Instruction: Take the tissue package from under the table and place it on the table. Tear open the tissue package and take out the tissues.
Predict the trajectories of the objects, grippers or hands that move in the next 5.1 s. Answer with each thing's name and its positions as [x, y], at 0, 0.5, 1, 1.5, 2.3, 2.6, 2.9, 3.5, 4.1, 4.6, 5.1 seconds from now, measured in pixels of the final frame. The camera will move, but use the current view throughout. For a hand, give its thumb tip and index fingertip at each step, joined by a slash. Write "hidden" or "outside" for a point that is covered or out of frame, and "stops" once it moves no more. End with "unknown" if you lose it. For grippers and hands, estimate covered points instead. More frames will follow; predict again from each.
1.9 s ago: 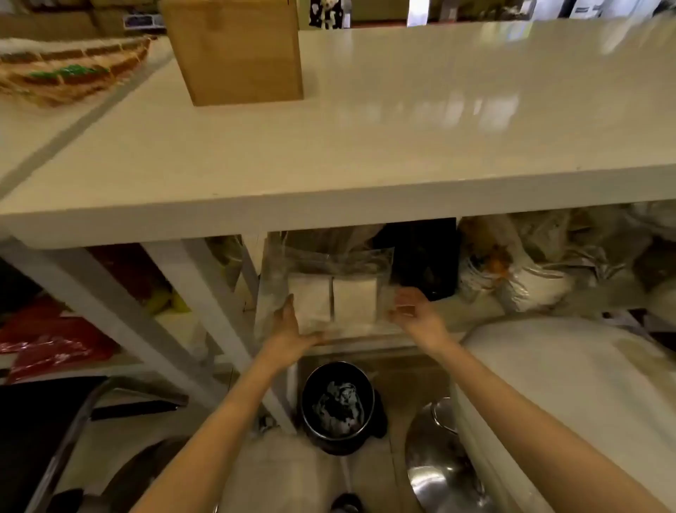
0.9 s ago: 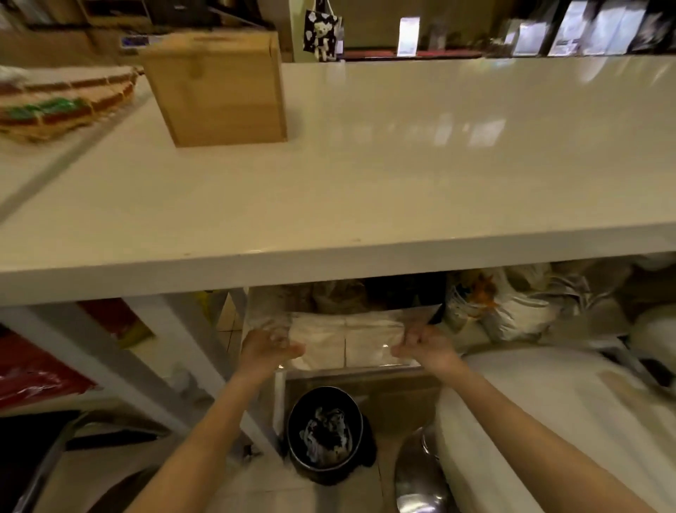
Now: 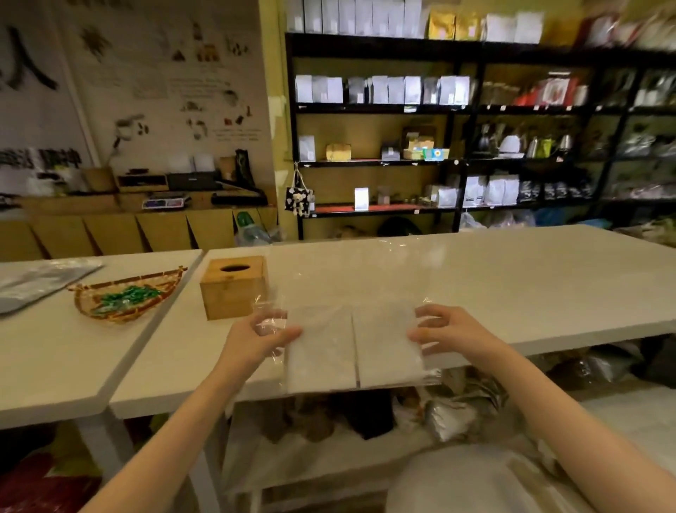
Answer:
clear plastic tissue bag: [352, 336] [327, 293] [325, 290] [335, 301] [334, 298] [329, 298] [319, 294] [314, 296] [319, 284] [328, 312] [332, 320]
white tissue stack: [320, 350] [318, 317] stops
white tissue stack: [388, 345] [355, 293] [349, 280] [343, 274] stops
left hand: [301, 327]/[293, 314] [303, 299]/[295, 304] [300, 297]/[282, 303] [367, 263]/[377, 280] [359, 260]/[369, 285] [330, 276]/[333, 285] [305, 263]/[315, 269] [283, 267]/[305, 275] [298, 270]/[317, 286] [332, 318]/[332, 300] [331, 299]/[331, 282]
right hand: [409, 334]/[405, 317] [380, 295]/[383, 292] [380, 296]/[387, 296] [384, 290]/[385, 295] [386, 280]/[387, 274] [387, 276]/[378, 272] [309, 283]/[311, 275] [302, 287]/[304, 288] [316, 277]/[316, 283] [339, 311]/[337, 323] [353, 306]/[349, 293]

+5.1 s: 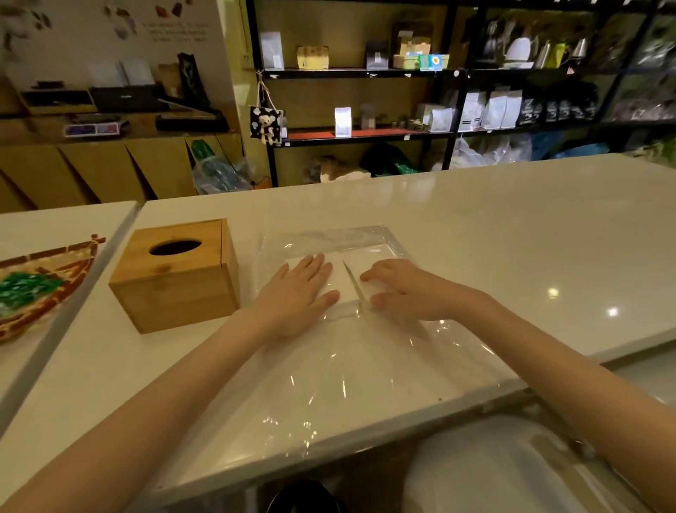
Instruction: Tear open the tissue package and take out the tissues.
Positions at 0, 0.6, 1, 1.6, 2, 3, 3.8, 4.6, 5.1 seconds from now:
clear plastic tissue bag: [349, 344] [337, 295] [337, 295] [337, 295] [337, 295] [337, 295] [353, 293] [357, 287] [361, 297]
wooden tissue box with hinged lid: [177, 274] [177, 274] [177, 274] [179, 276] [182, 263] [173, 259] stops
left hand: [335, 290]/[331, 258] [325, 257]/[328, 230] [192, 266]/[163, 216] [160, 250]/[153, 227] [134, 196]/[147, 208] [265, 245]/[270, 233] [380, 353]/[383, 306] [328, 239]/[341, 223] [288, 235]/[289, 233]
right hand: [370, 298]/[359, 274] [337, 257]/[332, 230] [203, 284]/[206, 213] [187, 248]/[200, 220] [193, 180]/[209, 216] [302, 205]/[307, 196] [368, 253]/[364, 230] [350, 316]/[335, 278] [300, 286]/[304, 260]

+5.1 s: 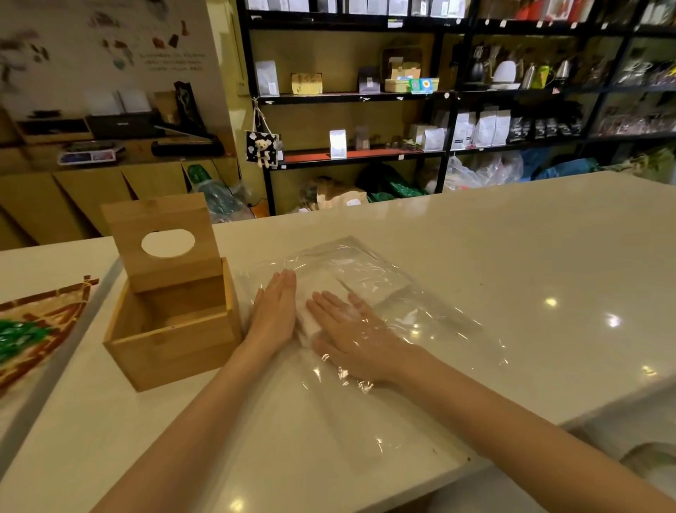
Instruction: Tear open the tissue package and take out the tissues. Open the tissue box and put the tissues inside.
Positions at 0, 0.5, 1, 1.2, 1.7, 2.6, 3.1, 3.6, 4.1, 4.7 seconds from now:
white tissue stack: [330, 310] [357, 349] [427, 429] [456, 459] [509, 324] [190, 279] [175, 284] [178, 283] [182, 299] [189, 315]
left hand: [292, 273]/[293, 268] [301, 286]/[299, 283] [301, 296]/[300, 289] [303, 296]/[300, 284] [321, 295]/[339, 312] [132, 285]/[152, 273] [131, 261]/[135, 268] [144, 277]/[144, 267] [150, 278]/[139, 298] [158, 307]/[143, 316]
right hand: [308, 331]/[309, 298] [364, 396]/[347, 346] outside/[424, 439] outside/[468, 470] [545, 319]/[529, 293] [238, 257]/[232, 261] [202, 257]/[199, 266] [200, 246]/[208, 254] [201, 261]/[215, 267] [212, 282]/[218, 283]

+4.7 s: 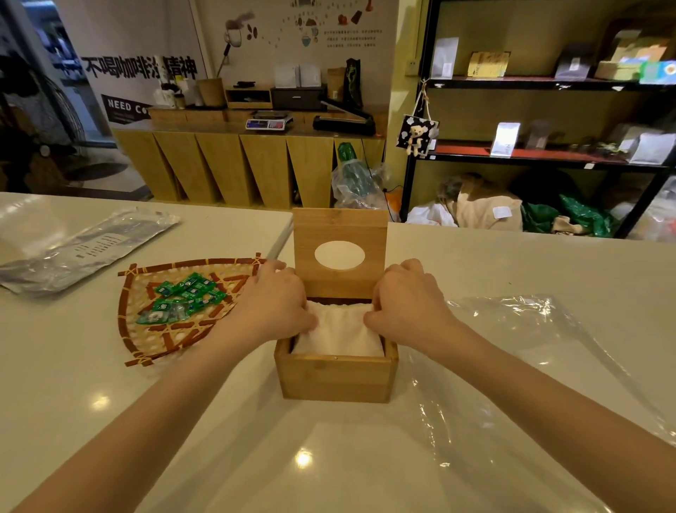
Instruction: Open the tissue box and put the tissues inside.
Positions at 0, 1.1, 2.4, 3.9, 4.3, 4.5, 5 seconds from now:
clear plastic tissue bag: [523, 397] [523, 397] [523, 397] [503, 429] [485, 419] [494, 437] [499, 433]
white tissue stack: [338, 331] [340, 336] [363, 344] stops
white tissue stack: [555, 376] [555, 376] hidden [565, 369] [567, 383] [598, 432] outside
left hand: [315, 317]/[300, 320] [286, 333]/[300, 306] [359, 293]/[345, 277] [565, 362]/[561, 317] [506, 346]/[527, 328] [503, 346]/[530, 328] [503, 351]/[528, 337]
right hand: [370, 308]/[374, 308] [394, 335]/[387, 316] [389, 352]/[382, 304] [600, 497]/[583, 401] [607, 491]/[590, 407] outside/[633, 471] outside

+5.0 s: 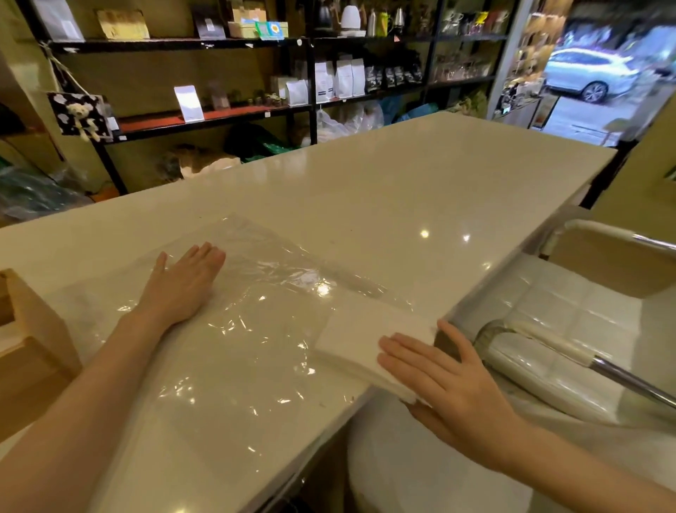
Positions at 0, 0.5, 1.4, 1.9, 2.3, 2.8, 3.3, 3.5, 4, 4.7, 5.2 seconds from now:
clear plastic tissue bag: [232, 333] [244, 330] [159, 293] stops
white tissue stack: [375, 341] [435, 316] outside outside outside outside outside outside outside outside outside
left hand: [198, 270]/[218, 249] [207, 252]/[212, 241] outside outside outside outside outside outside outside outside outside
right hand: [398, 397]/[377, 351] [461, 304]/[444, 279] outside outside outside outside outside outside outside outside outside

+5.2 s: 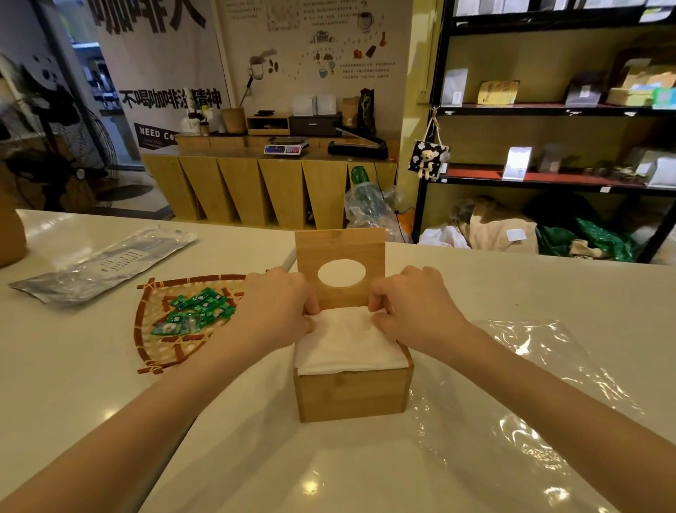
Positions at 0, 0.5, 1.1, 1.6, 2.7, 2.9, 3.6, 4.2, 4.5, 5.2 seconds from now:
white tissue stack: [349, 342] [349, 344] [352, 355] [358, 354] [355, 348] [356, 348] [354, 346] [354, 346] [354, 346] hidden
wooden tissue box with hinged lid: [349, 344] [349, 344] [349, 344] [349, 344] [349, 344] [349, 344] [349, 344] [355, 339] [351, 354] [347, 371]
left hand: [317, 313]/[320, 305] [311, 315]/[316, 319] [325, 338]/[313, 349] [329, 334]/[325, 324] [327, 355]/[340, 328] [341, 360]/[353, 328] [352, 325]/[355, 318] [339, 265]/[341, 217] [330, 282]/[333, 261] [328, 371]/[334, 342]
right hand: [373, 301]/[366, 303] [383, 314]/[373, 318] [387, 314]/[380, 324] [387, 318]/[373, 321] [381, 363]/[365, 327] [376, 364]/[352, 327] [372, 311]/[364, 299] [383, 271]/[383, 229] [387, 279]/[378, 263] [381, 380]/[374, 348]

